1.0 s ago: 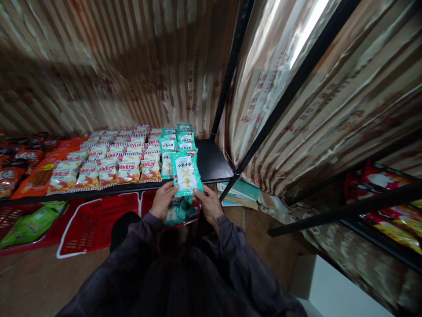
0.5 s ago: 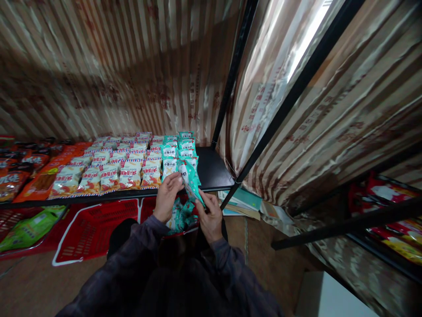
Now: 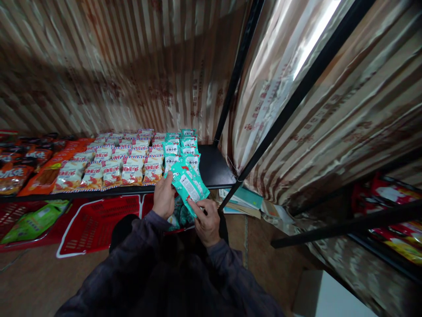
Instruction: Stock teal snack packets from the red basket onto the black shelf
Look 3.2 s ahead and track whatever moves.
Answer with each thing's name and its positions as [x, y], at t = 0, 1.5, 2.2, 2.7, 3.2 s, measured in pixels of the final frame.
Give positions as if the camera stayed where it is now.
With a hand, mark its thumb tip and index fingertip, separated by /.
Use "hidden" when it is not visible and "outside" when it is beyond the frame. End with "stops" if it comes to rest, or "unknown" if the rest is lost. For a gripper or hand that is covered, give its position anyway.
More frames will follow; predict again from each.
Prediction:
left hand: [174, 168]/[177, 174] [176, 171]/[176, 171] [176, 173]/[175, 175] [181, 178]/[180, 178] unknown
right hand: [200, 210]/[189, 200] [199, 200]/[196, 202] [205, 200]/[202, 203] [206, 200]/[211, 188] [187, 213]/[198, 190]

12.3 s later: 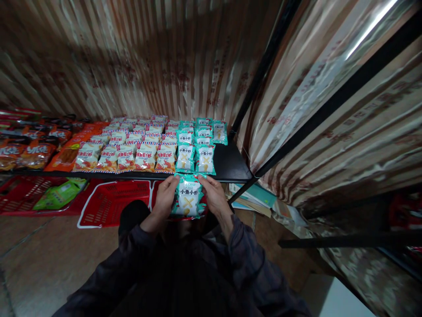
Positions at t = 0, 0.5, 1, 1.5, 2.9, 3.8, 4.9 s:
teal snack packet: [189, 195] [188, 196] [188, 178] [189, 178] [185, 187] [192, 177] [191, 176]
left hand: [180, 178]/[181, 183] [178, 175]/[177, 182] [170, 159]/[170, 169] [170, 158]/[170, 166] [179, 163]/[177, 161] [177, 156]/[174, 157] [173, 161]/[169, 162]
right hand: [198, 177]/[196, 180] [201, 175]/[197, 176] [187, 198]/[188, 198] [188, 199]/[189, 198] [202, 198]/[205, 199] [208, 195]/[209, 195] [209, 195]/[209, 193]

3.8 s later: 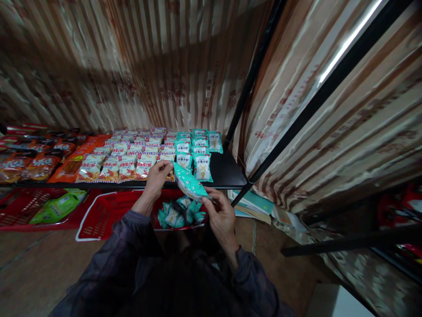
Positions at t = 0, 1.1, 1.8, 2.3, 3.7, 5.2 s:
teal snack packet: [189, 183] [188, 182] [191, 189] [190, 191] [194, 183] [199, 185]
left hand: [175, 164]/[172, 165] [171, 169]/[168, 170] [180, 170]/[178, 171] [181, 171]/[178, 172] [175, 172]/[174, 174] [184, 170]/[181, 170]
right hand: [204, 199]/[205, 199] [205, 200]/[206, 198] [205, 199]/[206, 200] [205, 202]/[208, 206] [206, 197]/[213, 192] [207, 196]/[209, 189]

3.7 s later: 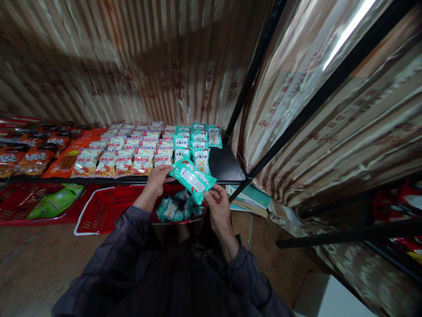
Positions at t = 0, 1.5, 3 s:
teal snack packet: [193, 179] [199, 180] [225, 174]
left hand: [174, 167]/[173, 169] [183, 165]/[180, 165] [224, 166]/[219, 168]
right hand: [206, 193]/[212, 187] [206, 191]/[208, 184] [230, 188]/[230, 183]

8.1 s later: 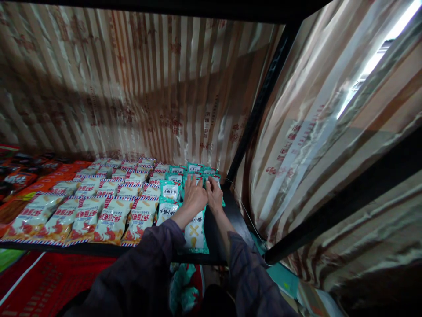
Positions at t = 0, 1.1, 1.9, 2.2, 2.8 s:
left hand: [203, 189]/[202, 181] [187, 176]/[187, 172] [190, 175]/[187, 174] [189, 175]/[186, 174] [187, 174]/[184, 175]
right hand: [208, 182]/[207, 177] [198, 171]/[198, 169] [195, 173]/[195, 172] stops

